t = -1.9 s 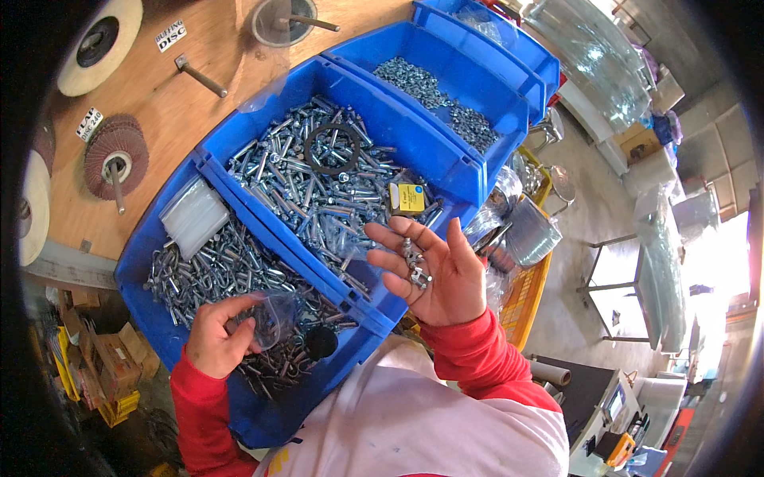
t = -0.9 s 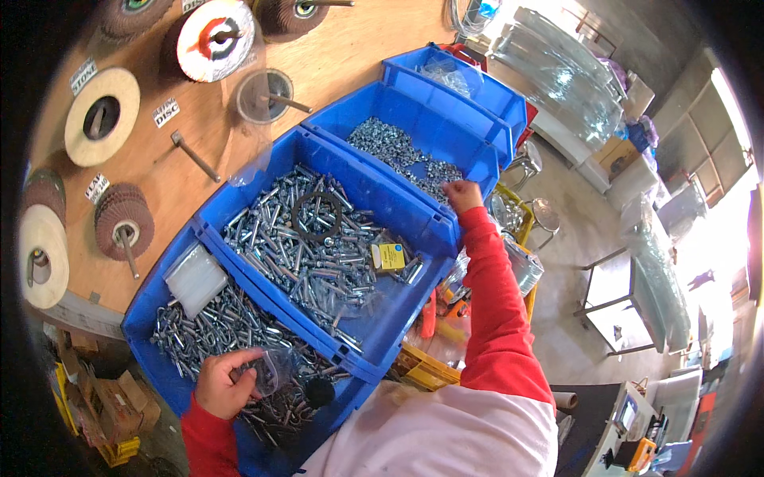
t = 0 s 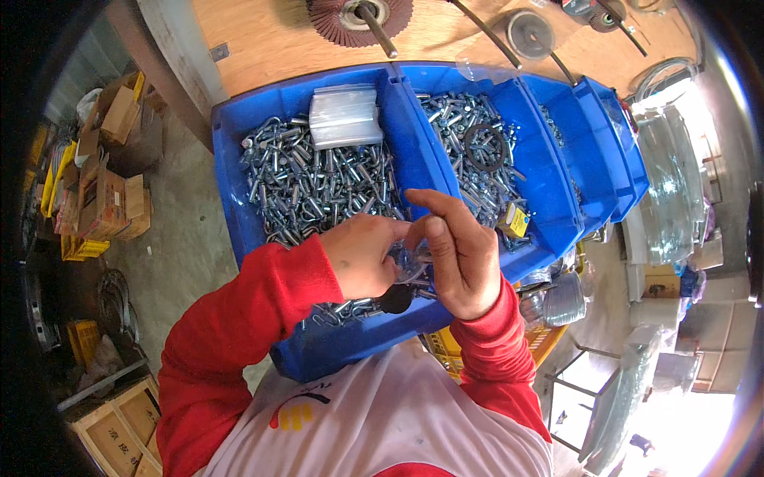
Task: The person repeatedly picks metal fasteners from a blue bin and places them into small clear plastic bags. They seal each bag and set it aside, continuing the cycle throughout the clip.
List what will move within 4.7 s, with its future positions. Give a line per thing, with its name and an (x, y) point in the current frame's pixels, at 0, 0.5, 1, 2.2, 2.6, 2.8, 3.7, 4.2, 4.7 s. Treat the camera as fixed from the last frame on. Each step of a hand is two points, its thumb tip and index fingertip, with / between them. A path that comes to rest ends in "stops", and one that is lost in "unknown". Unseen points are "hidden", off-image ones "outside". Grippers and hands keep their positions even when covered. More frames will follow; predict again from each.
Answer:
small clear zip bag: (409, 262) (403, 256) (410, 242) (462, 263) (475, 269) (484, 270) (484, 275) (463, 294) (653, 110)
left hand: (388, 263)/(409, 246) (382, 264)/(400, 242) (384, 270)/(387, 253) (470, 259)/(470, 255) (468, 263)/(469, 264) (462, 266)/(463, 266) (452, 247)/(439, 243) (400, 251)/(383, 257) (367, 199)/(368, 202)
right hand: (433, 222)/(415, 197) (410, 222)/(397, 198) (430, 250)/(432, 240) (475, 254)/(480, 248) (494, 260)/(497, 257) (488, 263)/(494, 258) (516, 263)/(518, 264) (528, 278)/(520, 289) (686, 113)/(685, 120)

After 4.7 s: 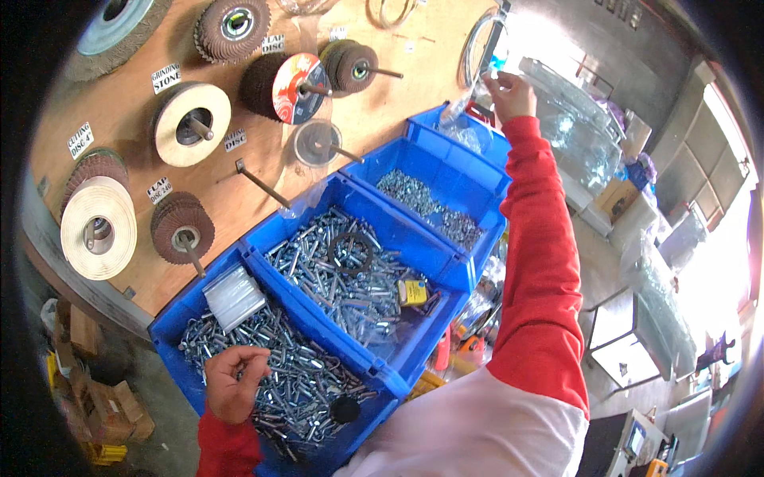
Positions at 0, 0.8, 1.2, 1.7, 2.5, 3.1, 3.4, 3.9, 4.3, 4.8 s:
small clear zip bag: hidden hidden hidden hidden (238, 287) (228, 291) (281, 384) (316, 412) (309, 403) (257, 371)
left hand: (260, 360)/(266, 359) (283, 396)/(287, 391) (260, 353)/(252, 347) (246, 307)/(239, 300) (235, 286)/(230, 283) (212, 286)/(213, 282) (289, 407)/(280, 404) (322, 435)/(311, 442) (301, 430)/(308, 419) (241, 387)/(241, 357)
right hand: (486, 77)/(495, 81) outside outside (433, 469)/(432, 466) (436, 452)/(434, 448) (429, 437)/(430, 431) (349, 434)/(354, 426) (321, 426)/(328, 431) (329, 414)/(347, 422) (298, 401)/(289, 398)

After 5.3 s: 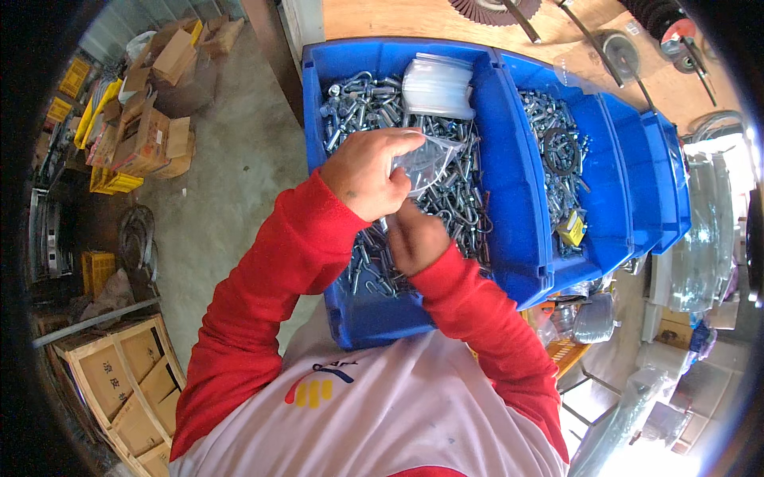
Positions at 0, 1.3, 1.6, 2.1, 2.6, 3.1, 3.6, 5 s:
small clear zip bag: (427, 163) (444, 230) (438, 229) (456, 248) (459, 248) (472, 253) (480, 255) (417, 221)
bunch of metal hook bolts: (384, 223) (496, 253) (450, 240) hidden hidden hidden hidden hidden
bunch of straight metal bolts: hidden hidden hidden (524, 191) (514, 197) (533, 251) (476, 242) hidden
left hand: (395, 169)/(417, 140) (428, 246)/(440, 217) (424, 240)/(442, 203) (435, 255)/(449, 231) (439, 253)/(449, 231) (463, 264)/(477, 234) (477, 273)/(508, 243) (410, 225)/(411, 192)
right hand: (389, 232)/(387, 224) (494, 242)/(483, 224) (464, 248)/(486, 201) (527, 193)/(529, 189) (522, 207)/(523, 200) (545, 248)/(555, 238) (481, 253)/(482, 224) (611, 220)/(609, 213)

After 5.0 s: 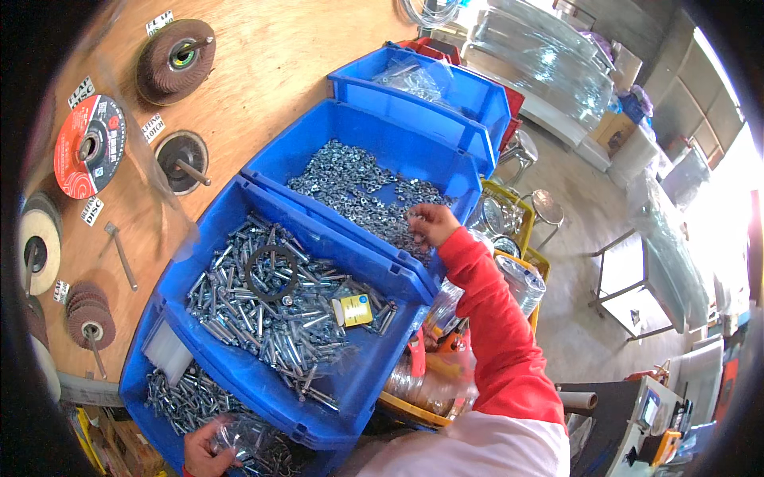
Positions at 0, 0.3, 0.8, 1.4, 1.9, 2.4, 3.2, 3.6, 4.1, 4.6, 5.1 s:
small clear zip bag: (242, 438) (243, 439) (243, 440) (252, 439) (264, 431) (269, 435) (263, 430) (263, 431) (253, 442) (243, 454) outside
handful of small metal nuts: (415, 219) (435, 219) (433, 219) (432, 218) (259, 442) hidden hidden hidden hidden hidden hidden
left hand: (234, 450)/(226, 423) (231, 451)/(225, 424) (229, 451)/(222, 424) (242, 455)/(236, 426) (265, 447)/(260, 415) (267, 448)/(264, 424) (265, 445)/(262, 417) (261, 448)/(258, 415) (252, 463)/(241, 458) (239, 467)/(231, 468) outside
right hand: (408, 221)/(402, 215) (436, 203)/(423, 201) (378, 240)/(391, 235) (436, 206)/(422, 195) (259, 452)/(238, 428) (241, 448)/(220, 423) (222, 444)/(223, 418) (239, 446)/(218, 428) (281, 438)/(271, 434) (267, 450)/(255, 449) outside/(192, 456)

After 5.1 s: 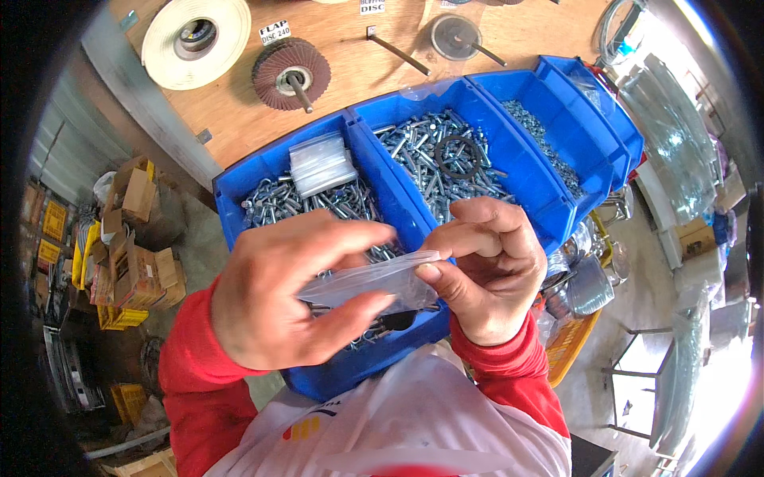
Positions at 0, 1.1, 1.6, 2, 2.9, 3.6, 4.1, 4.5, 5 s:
small clear zip bag: (372, 284) (425, 268) (440, 266) (424, 275) (495, 300) hidden hidden hidden hidden
small clear zip bag: hidden hidden hidden hidden hidden hidden (322, 162) (362, 218) (371, 304)
left hand: (375, 293)/(381, 237) (406, 269)/(394, 273) (363, 267)/(358, 272) (408, 288)/(403, 256) (330, 266)/(319, 277) (330, 207)/(322, 205) (321, 181)/(318, 177) (330, 215)/(318, 227) (334, 282)/(380, 284)
right hand: (416, 268)/(454, 204) (450, 251)/(459, 246) (511, 234)/(502, 233) (453, 260)/(463, 256) (566, 267)/(558, 270) (599, 111)/(592, 118) (429, 259)/(433, 258) (396, 276)/(440, 203) (388, 288)/(403, 292)

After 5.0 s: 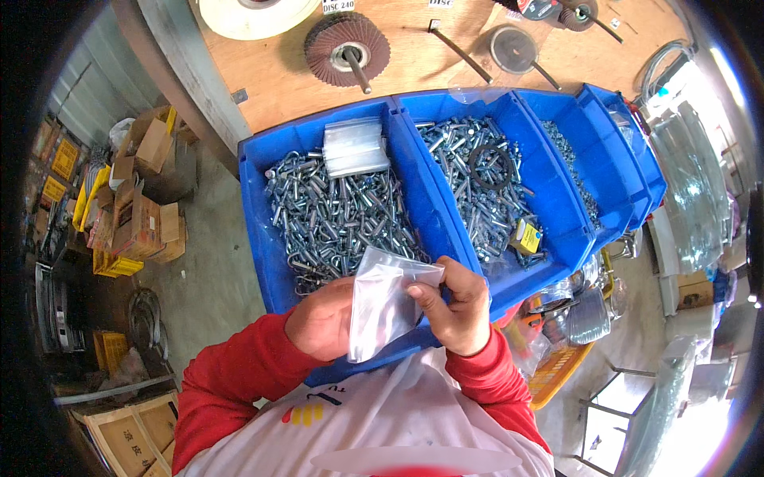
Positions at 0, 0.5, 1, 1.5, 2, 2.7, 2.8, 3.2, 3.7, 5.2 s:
small clear zip bag: (388, 301) (368, 295) (341, 302) (349, 309) (360, 297) (384, 283) (395, 255) (379, 214) (368, 221) (389, 266)
left hand: (356, 273)/(401, 282) (335, 302)/(333, 304) (359, 330)/(339, 331) (366, 325)/(341, 324) (375, 317)/(369, 316) (352, 275)/(356, 273) (362, 277)/(365, 279) (351, 220)/(362, 197) (348, 231)/(354, 208) (366, 279)/(380, 254)
right hand: (408, 287)/(421, 293) (440, 251)/(454, 247) (356, 352)/(355, 334) (357, 351)/(356, 334) (378, 331)/(377, 323) (401, 299)/(416, 311) (410, 271)/(422, 287) (367, 285)/(374, 284) (352, 311)/(353, 302) (474, 276)/(437, 260)

